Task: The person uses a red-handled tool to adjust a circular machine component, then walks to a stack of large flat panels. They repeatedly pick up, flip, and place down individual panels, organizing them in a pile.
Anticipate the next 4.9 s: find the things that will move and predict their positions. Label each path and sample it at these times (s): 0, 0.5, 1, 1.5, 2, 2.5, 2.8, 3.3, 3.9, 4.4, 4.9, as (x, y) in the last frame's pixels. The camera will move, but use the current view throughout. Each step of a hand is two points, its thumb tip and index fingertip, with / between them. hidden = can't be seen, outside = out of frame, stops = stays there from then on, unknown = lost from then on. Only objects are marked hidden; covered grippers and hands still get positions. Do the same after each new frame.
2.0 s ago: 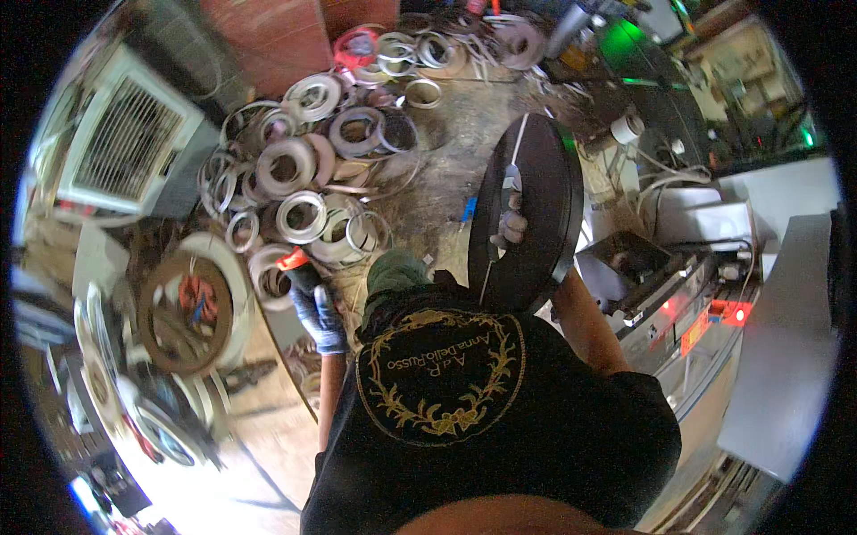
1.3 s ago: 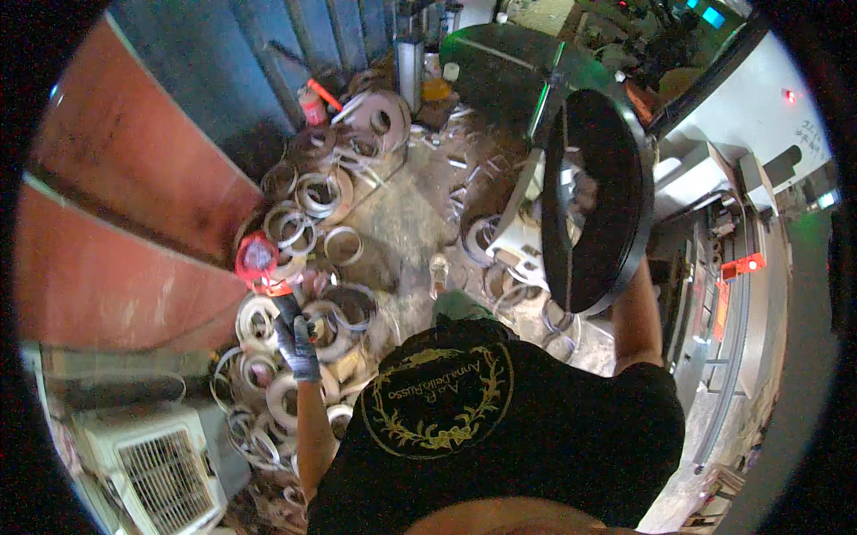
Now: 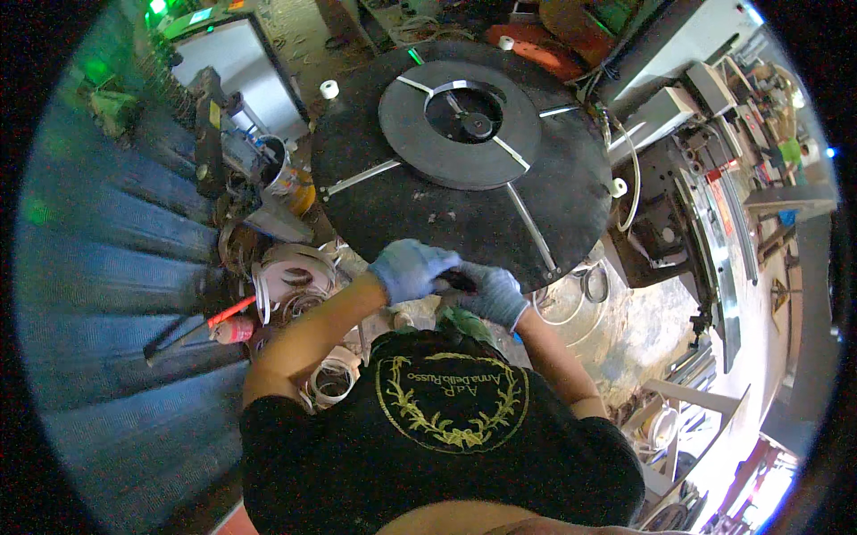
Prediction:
black edge banding roll: (459, 122) (473, 121) (479, 121) (479, 127) (495, 129) (501, 127) (500, 133) (479, 122) (478, 124) (485, 126) (489, 127)
red and black utility knife: (455, 280) (557, 235) (535, 207) (553, 222) (561, 156) (556, 80) (550, 126) (559, 175) (548, 211) (551, 211) (519, 269)
white binding strap: (512, 152) (522, 158) (523, 163) (517, 162) (548, 149) (498, 60) (483, 102) (504, 73) stops
white binding strap: (415, 84) (415, 84) (415, 84) (415, 84) (409, 107) (464, 121) (491, 130) (529, 144) (518, 170) (508, 176) (512, 184)
left hand: (447, 290)/(451, 267) (500, 165)/(508, 149) (508, 161)/(508, 153) (491, 194)/(494, 135) (516, 180)/(503, 121) (400, 53)/(425, 66) (368, 115)/(363, 109) (533, 145)/(535, 128) (522, 156)/(523, 149) (512, 152)/(518, 151) (514, 161)/(522, 157)
right hand: (451, 297)/(452, 265) (553, 237)/(548, 226) (537, 196)/(528, 199) (552, 218)/(547, 214) (568, 150)/(559, 144) (560, 70)/(535, 68) (544, 121)/(534, 123) (555, 171)/(557, 168) (542, 210)/(546, 209) (548, 203)/(548, 206) (510, 269)/(513, 260)

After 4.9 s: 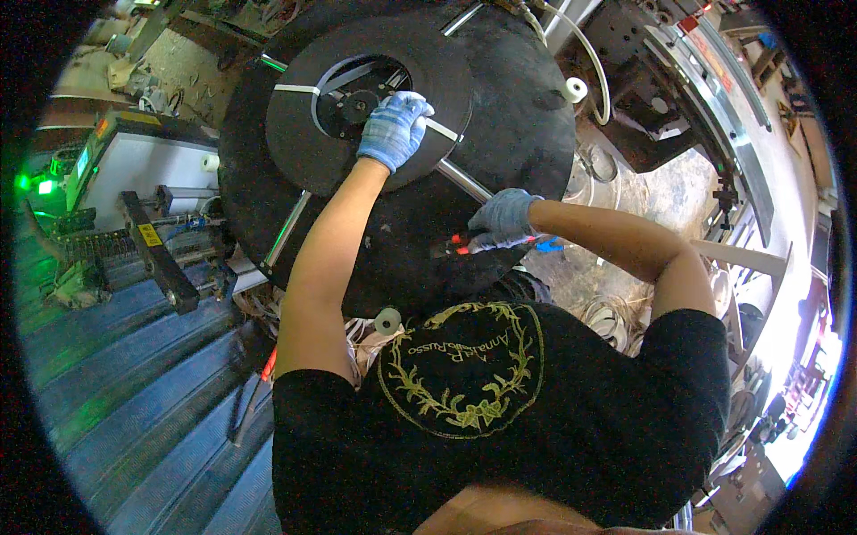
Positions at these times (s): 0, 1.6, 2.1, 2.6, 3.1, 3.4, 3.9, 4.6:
black edge banding roll: (368, 104) (346, 118) (346, 118) (346, 118) (342, 116) (367, 115) (367, 112) (414, 109)
red and black utility knife: (485, 241) (348, 122) (379, 218) (297, 245) (186, 257) (171, 238) (190, 189) (196, 131)
white binding strap: (296, 88) (322, 103) (237, 157) hidden hidden hidden hidden hidden
white binding strap: (443, 130) (320, 88) (232, 145) hidden hidden hidden hidden hidden
left hand: (422, 120)/(427, 111) (316, 104)/(311, 97) (190, 152)/(205, 153) (259, 320)/(252, 294) (183, 253)/(192, 247) (165, 230)/(164, 228) (185, 181)/(196, 181) (196, 123)/(201, 128)
right hand: (473, 252)/(477, 229) (328, 122)/(350, 111) (365, 212)/(382, 200) (294, 256)/(294, 229) (288, 214)/(278, 191) (312, 209)/(303, 190) (301, 197)/(291, 189) (291, 84)/(292, 79)

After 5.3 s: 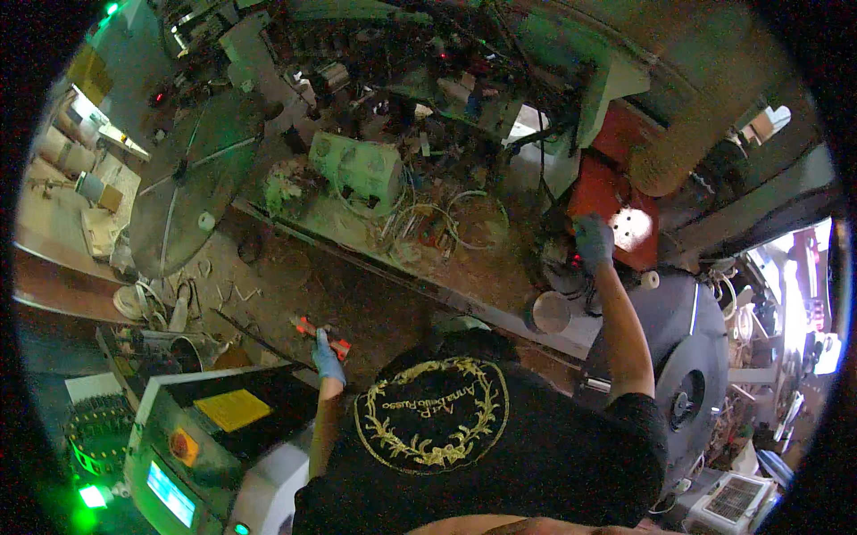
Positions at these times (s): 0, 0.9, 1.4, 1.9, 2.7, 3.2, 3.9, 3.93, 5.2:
red and black utility knife: (320, 337) (324, 102) (328, 112) (345, 134) (345, 134) (330, 169) (334, 184) (334, 185) (383, 16)
left hand: (316, 328)/(327, 331) (317, 95)/(301, 84) (327, 107)/(322, 97) (333, 129)/(341, 121) (361, 133)/(373, 128) (366, 166)/(381, 166) (372, 182)/(391, 184) (373, 182)/(392, 185) (382, 25)/(382, 22)
right hand: (574, 223)/(573, 218) (483, 97)/(490, 93) (468, 95)/(476, 94) (484, 102)/(488, 94) (470, 87)/(477, 85) (456, 79)/(458, 72) (452, 83)/(458, 76) (451, 84)/(458, 77) (401, 17)/(413, 9)

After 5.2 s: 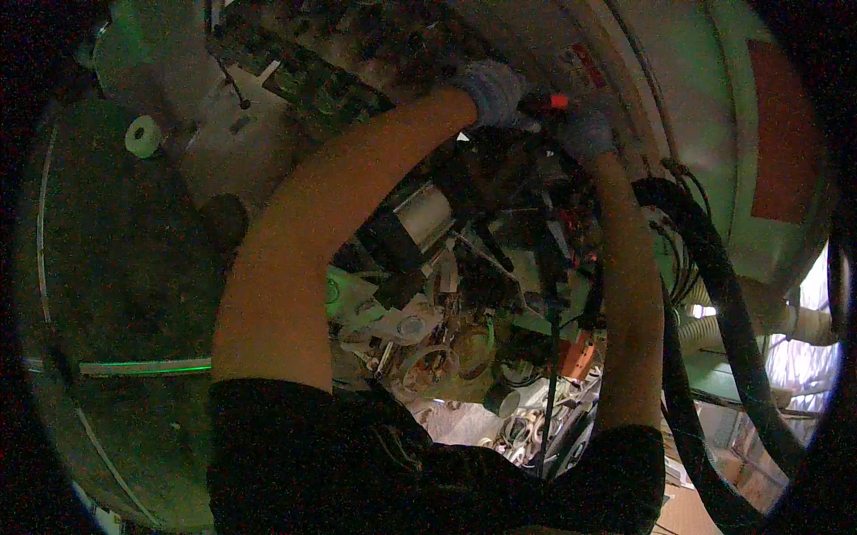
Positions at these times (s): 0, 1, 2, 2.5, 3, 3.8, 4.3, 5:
red and black utility knife: (533, 102) (529, 87) (494, 61) (486, 77) (448, 347) (441, 340) stops
left hand: (530, 132)/(513, 95) (544, 118)/(532, 79) (520, 88)/(504, 52) (537, 140)/(522, 97) (467, 380)/(461, 356) (541, 134)/(540, 108) (537, 104)/(531, 98) (521, 98)/(515, 82)
right hand: (550, 122)/(565, 112) (552, 115)/(556, 103) (537, 116)/(544, 105) (543, 108)/(549, 93) (542, 100)/(547, 79) (542, 113)/(547, 93) (551, 116)/(556, 99) (558, 130)/(564, 114)

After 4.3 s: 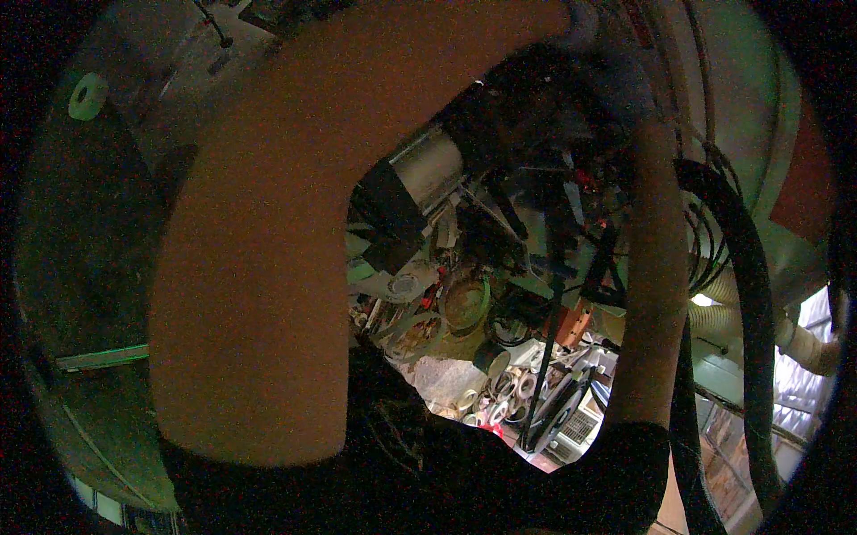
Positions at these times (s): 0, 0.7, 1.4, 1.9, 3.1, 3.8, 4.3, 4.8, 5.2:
short beige edge banding offcut: hidden hidden hidden hidden hidden hidden (438, 422) (417, 443) (432, 439)
left hand: (567, 40)/(559, 34) (548, 32)/(541, 13) (439, 227)/(415, 172) (452, 283)/(435, 238) (431, 290)/(421, 252) unknown
right hand: (581, 57)/(587, 40) (588, 73)/(596, 57) (555, 220)/(569, 211) (568, 238)/(579, 227) (568, 264)/(576, 259) (545, 286)/(559, 273) (426, 434)/(432, 422) (412, 450)/(410, 445) (432, 448)/(427, 445)

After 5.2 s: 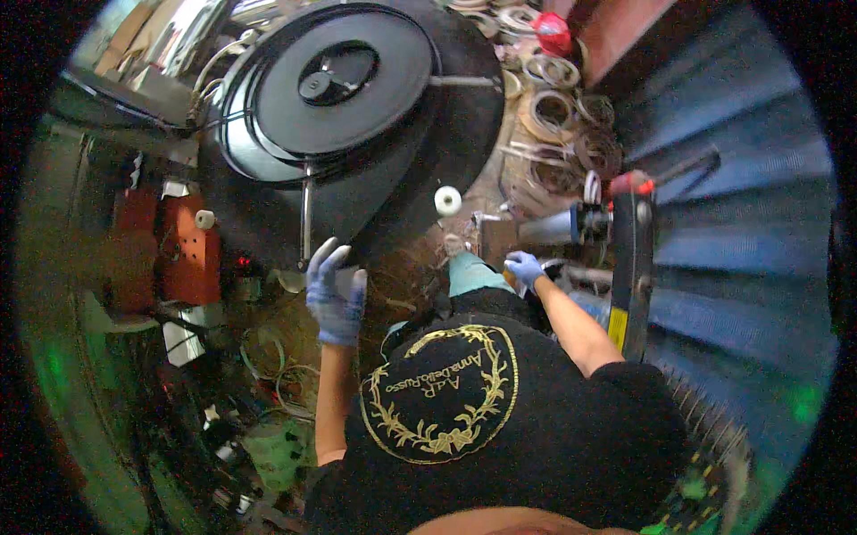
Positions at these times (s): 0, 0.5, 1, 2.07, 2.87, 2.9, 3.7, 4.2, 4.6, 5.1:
short beige edge banding offcut: (483, 270) (497, 214) (524, 131) (510, 44) outside outside outside outside (198, 11) hidden
left hand: (360, 274)/(346, 251) (389, 233)/(371, 214) (355, 165)/(336, 154) outside outside outside outside outside (184, 19)/(179, 23) (156, 53)/(153, 58)
right hand: (503, 265)/(507, 259) (516, 220)/(519, 217) (531, 130)/(532, 129) (507, 34)/(505, 36) outside outside outside outside (198, 10)/(199, 13) (230, 14)/(233, 14)

